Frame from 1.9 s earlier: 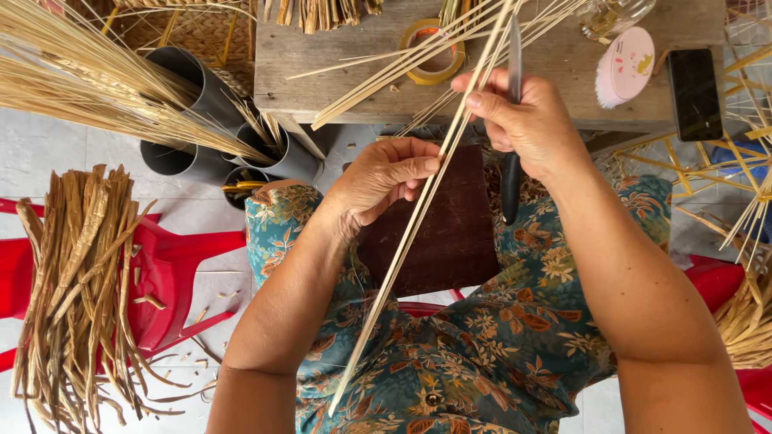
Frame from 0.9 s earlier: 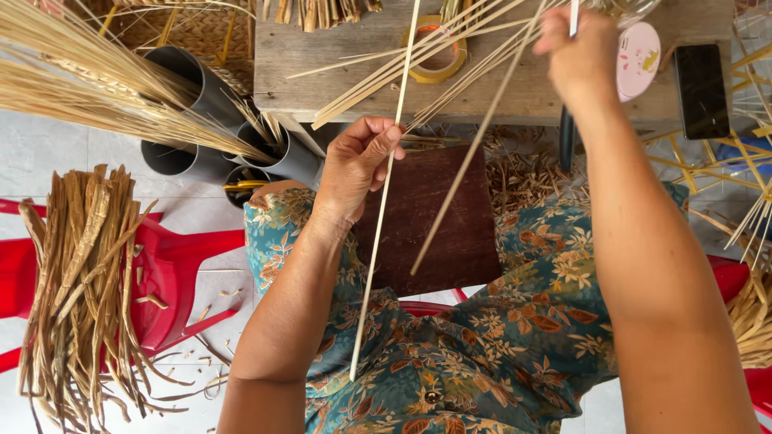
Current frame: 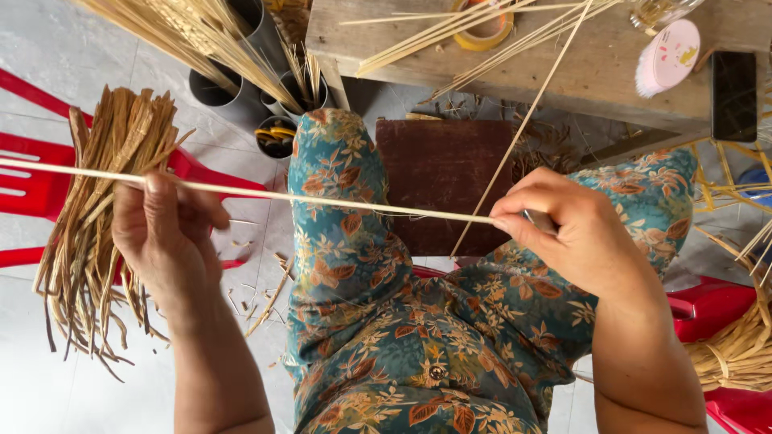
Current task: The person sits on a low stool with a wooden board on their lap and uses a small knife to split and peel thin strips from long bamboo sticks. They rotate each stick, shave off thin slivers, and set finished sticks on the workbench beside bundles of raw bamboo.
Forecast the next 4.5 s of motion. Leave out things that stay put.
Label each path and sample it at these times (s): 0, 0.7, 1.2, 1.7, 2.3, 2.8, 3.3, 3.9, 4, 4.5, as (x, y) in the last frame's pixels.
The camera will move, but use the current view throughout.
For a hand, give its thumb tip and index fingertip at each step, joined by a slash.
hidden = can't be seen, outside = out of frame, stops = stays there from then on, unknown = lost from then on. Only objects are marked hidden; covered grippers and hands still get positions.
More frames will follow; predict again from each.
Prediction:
small knife with black handle: (539, 221) (544, 283) (509, 319) (465, 335) (453, 340) (453, 343) (453, 344) (452, 344) (452, 345) (455, 350)
long thin bamboo strip: (241, 192) (350, 301) (352, 271) (328, 261) (322, 248) (319, 249) (320, 251) (317, 249) (317, 251) (324, 252)
left hand: (157, 182)/(186, 197) (399, 288)/(424, 270) (431, 302)/(452, 280) (410, 297)/(416, 282) (401, 306)/(408, 292) (405, 312)/(406, 298) (405, 312)/(406, 297) (409, 310)/(412, 295) (409, 310)/(412, 295) (415, 308)/(419, 294)
right hand: (500, 221)/(499, 213) (544, 244)/(502, 228) (524, 327)/(500, 256) (482, 331)/(438, 277) (463, 334)/(428, 286) (466, 334)/(429, 291) (466, 335)/(431, 293) (462, 335)/(430, 295) (463, 335)/(431, 295) (468, 337)/(438, 299)

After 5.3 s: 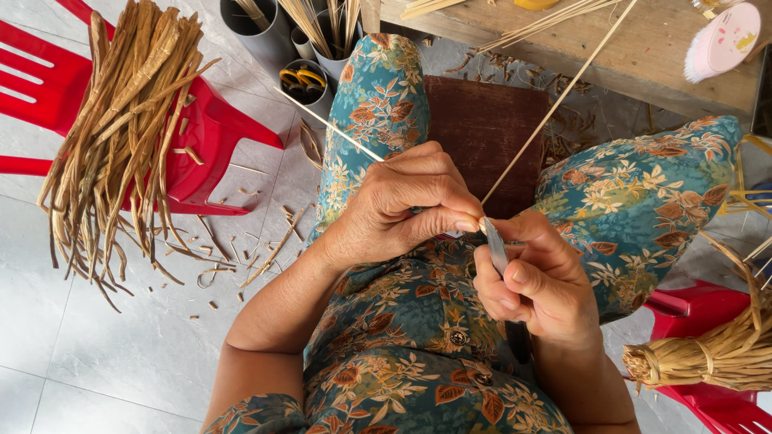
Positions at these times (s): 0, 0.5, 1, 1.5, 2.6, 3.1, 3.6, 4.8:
small knife with black handle: (505, 280) (503, 278) (502, 274) (500, 262) (526, 392) hidden hidden (513, 237)
long thin bamboo strip: (382, 160) (379, 163) (377, 166) (385, 173) (413, 222) (421, 239) (380, 247) (482, 208)
left hand: (472, 231)/(477, 218) (471, 229)/(474, 219) (470, 224)/(473, 214) (478, 231)/(478, 219) (472, 335)/(494, 334) (456, 414)/(469, 415) (475, 390)/(483, 351) (469, 213)/(468, 207)
right hand: (522, 268)/(495, 226) (520, 263)/(492, 226) (520, 256)/(497, 225) (519, 249)/(500, 228) (540, 378)/(526, 359) unknown

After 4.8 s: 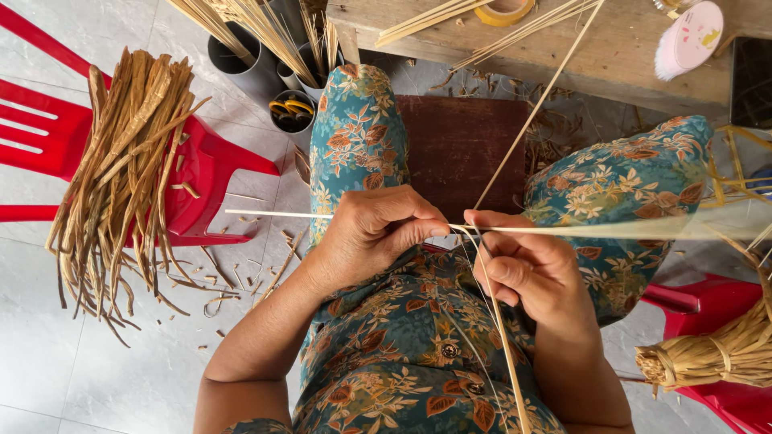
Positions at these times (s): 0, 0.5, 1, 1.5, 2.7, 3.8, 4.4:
small knife with black handle: (485, 251) (537, 216) (506, 206) (569, 171) (526, 169) (515, 174) (504, 171)
long thin bamboo strip: (452, 225) (440, 180) (478, 152) (516, 105) (513, 161) (510, 166) (497, 177)
left hand: (439, 232)/(438, 225) (419, 182)/(418, 181) (452, 152)/(450, 149) (482, 104)/(488, 100) (480, 120)/(485, 118) (467, 110)/(471, 112) (466, 111)/(470, 113)
right hand: (494, 267)/(471, 218) (554, 189)/(520, 153) (502, 185)/(483, 143) (585, 129)/(562, 95) (521, 145)/(507, 110) (505, 133)/(491, 106) (489, 134)/(478, 109)

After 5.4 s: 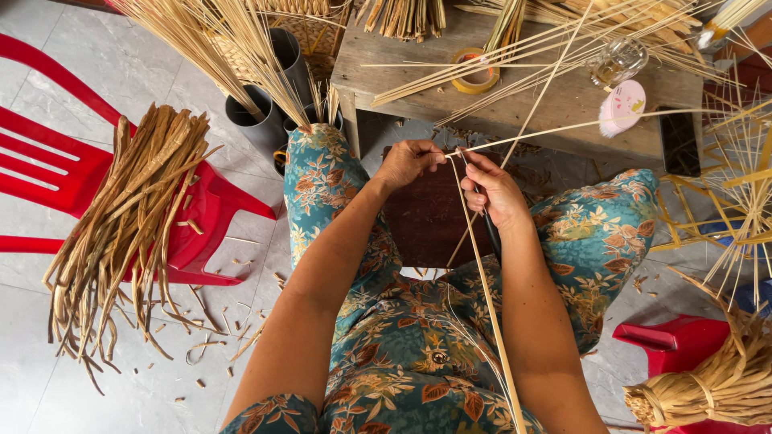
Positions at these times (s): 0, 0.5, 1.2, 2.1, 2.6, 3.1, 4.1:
small knife with black handle: (481, 199) (488, 188) hidden (510, 111) (545, 90) (572, 168) (619, 145)
long thin bamboo strip: (474, 235) (491, 236) (485, 101) (509, 76) (523, 93) (531, 136) (449, 127)
left hand: (444, 157)/(443, 161) (439, 144)/(439, 134) (439, 165)/(476, 126) (466, 128)/(469, 121) (447, 159)/(452, 153) (427, 167)/(434, 164) (435, 151)/(446, 156)
right hand: (470, 168)/(462, 153) (474, 157)/(468, 137) (530, 99)/(534, 70) (500, 113)/(537, 64) (535, 94)/(575, 50) (587, 78)/(605, 51) (676, 69)/(670, 88)

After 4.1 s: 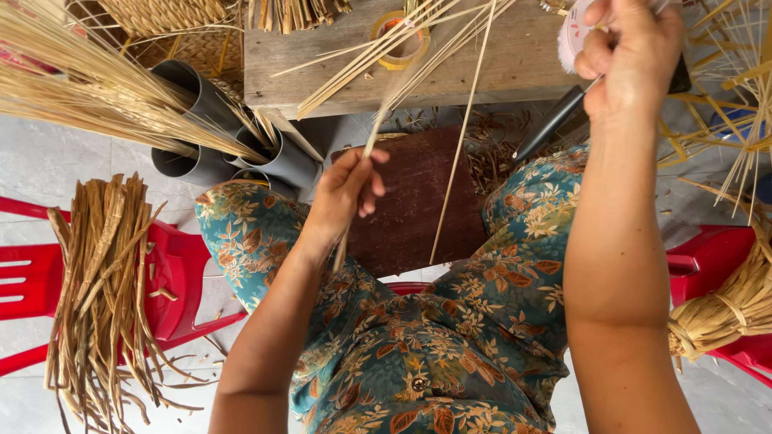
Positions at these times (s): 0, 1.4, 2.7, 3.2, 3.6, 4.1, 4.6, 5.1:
small knife with black handle: (577, 99) (586, 93) (422, 231) (402, 296) (435, 319) (404, 355) (405, 364) (407, 366)
long thin bamboo strip: (376, 127) (410, 132) stops
long thin bamboo strip: (464, 127) (466, 122) (287, 312) (255, 354) (243, 337) (241, 325) (235, 314) (237, 313)
left hand: (366, 163)/(382, 163) (459, 182)/(465, 172) (360, 271)/(339, 231) (322, 301)/(334, 274) (335, 313)/(343, 296) (338, 320)/(343, 307) (339, 326)/(344, 311) (341, 326)/(346, 310)
right hand: outside/(625, 12) (586, 31)/(568, 33) (370, 236)/(370, 235) (405, 302)/(381, 285) (423, 296)/(397, 252) (393, 335)/(367, 293) (396, 340)/(368, 303) (398, 339)/(370, 304)

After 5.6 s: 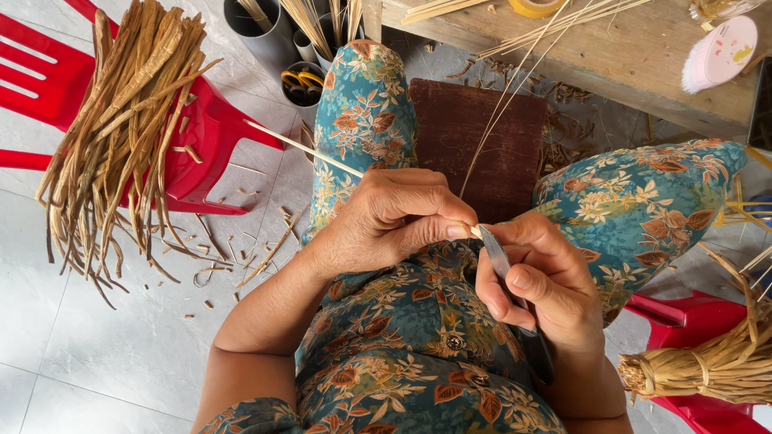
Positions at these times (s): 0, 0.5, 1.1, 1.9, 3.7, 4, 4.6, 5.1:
small knife with black handle: (515, 299) (516, 301) (514, 290) (524, 284) hidden hidden (689, 277) (556, 304)
long thin bamboo strip: (364, 176) (364, 179) (370, 181) (380, 191) (410, 251) (382, 250) (475, 226) (501, 226)
left hand: (465, 233)/(468, 223) (468, 237)/(472, 225) (476, 234)/(484, 222) (468, 226)/(475, 218) (449, 417)/(481, 418) (459, 404)/(486, 390) (450, 230)/(452, 213) (472, 228)/(471, 216)
right hand: (521, 265)/(487, 230) (523, 265)/(493, 233) (524, 265)/(499, 234) (533, 248)/(505, 220) unknown

